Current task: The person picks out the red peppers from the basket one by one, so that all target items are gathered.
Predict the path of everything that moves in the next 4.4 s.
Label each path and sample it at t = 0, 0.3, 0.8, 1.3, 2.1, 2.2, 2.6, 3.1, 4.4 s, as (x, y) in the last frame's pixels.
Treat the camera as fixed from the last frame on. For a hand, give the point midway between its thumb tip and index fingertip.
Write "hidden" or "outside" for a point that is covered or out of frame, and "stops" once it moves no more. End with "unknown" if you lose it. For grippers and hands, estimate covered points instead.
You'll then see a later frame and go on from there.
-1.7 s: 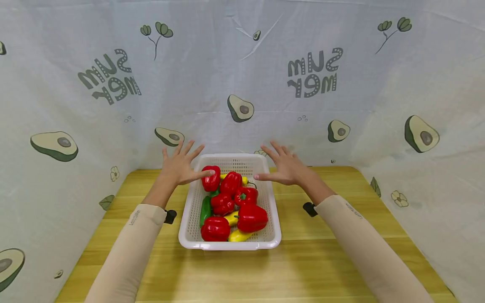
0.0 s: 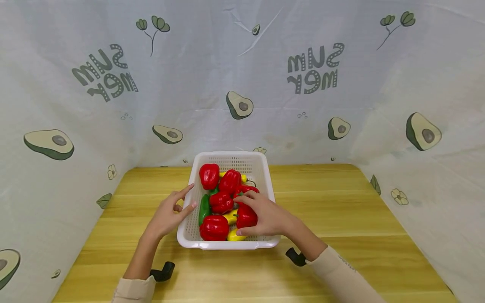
red bell pepper: (249, 217) (248, 218) (246, 218) (244, 215) (253, 196) (256, 193) (269, 177) (283, 170) (282, 176)
right hand: (243, 218) (244, 222) (243, 223) (242, 217) (257, 196) (260, 191) (278, 175) (293, 165) (293, 171)

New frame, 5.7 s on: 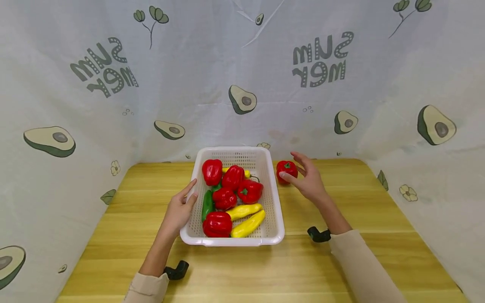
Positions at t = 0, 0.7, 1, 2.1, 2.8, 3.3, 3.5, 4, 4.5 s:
red bell pepper: (250, 191) (250, 191) (250, 191) (243, 194) (243, 194) (244, 188) (251, 184) (280, 169) (306, 161)
right hand: (296, 164) (256, 178) (248, 182) (248, 197) (247, 196) (247, 189) (255, 183) (289, 167) (317, 155)

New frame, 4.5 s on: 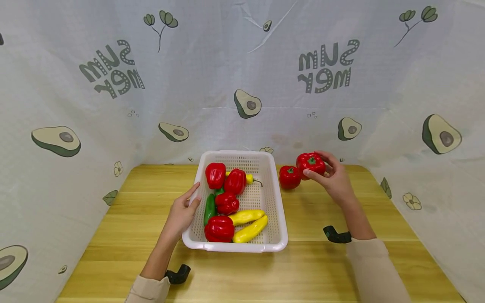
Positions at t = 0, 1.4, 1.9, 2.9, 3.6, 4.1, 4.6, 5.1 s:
red bell pepper: (311, 166) (311, 178) stops
right hand: (322, 161) (323, 172) (324, 172) (299, 169) (254, 192) (231, 213) (229, 225) (230, 229)

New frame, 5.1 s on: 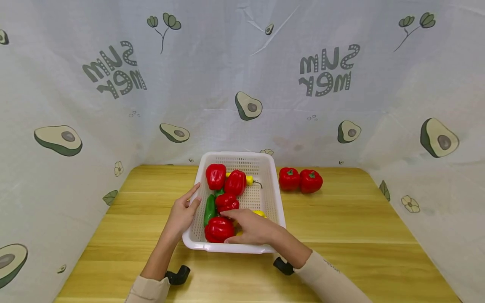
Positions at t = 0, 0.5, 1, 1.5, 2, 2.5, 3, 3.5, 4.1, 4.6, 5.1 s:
red bell pepper: (220, 230) (221, 230) (225, 227) (230, 225) (232, 221) (239, 208) (255, 199) (283, 188) (298, 190) (295, 196) (293, 197)
right hand: (230, 230) (232, 232) (233, 231) (233, 227) (234, 225) (242, 211) (258, 200) (290, 186) (306, 188) (303, 194) (302, 194)

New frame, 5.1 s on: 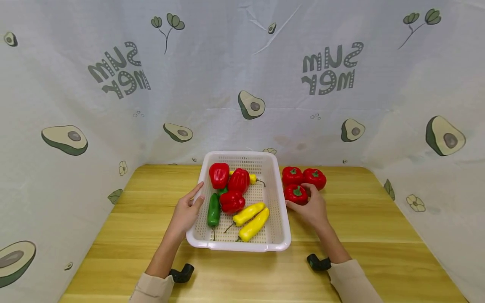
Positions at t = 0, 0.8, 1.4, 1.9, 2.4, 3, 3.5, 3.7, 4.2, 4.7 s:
red bell pepper: (232, 202) (232, 202) (232, 202) (232, 202) (232, 202) (234, 204) (234, 208) stops
right hand: (305, 193) (308, 182) (283, 184) (261, 190) (243, 198) (241, 209) (242, 205) (240, 210) (241, 207) (242, 206)

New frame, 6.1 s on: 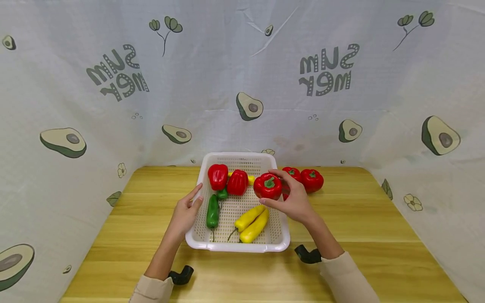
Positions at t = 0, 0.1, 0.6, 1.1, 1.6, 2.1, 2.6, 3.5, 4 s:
red bell pepper: (268, 187) (274, 186) (301, 181) (318, 185) (320, 191) (316, 196) stops
right hand: (275, 186) (281, 185) (306, 180) (324, 183) (328, 188) (324, 195) (323, 195) (301, 163) (258, 160)

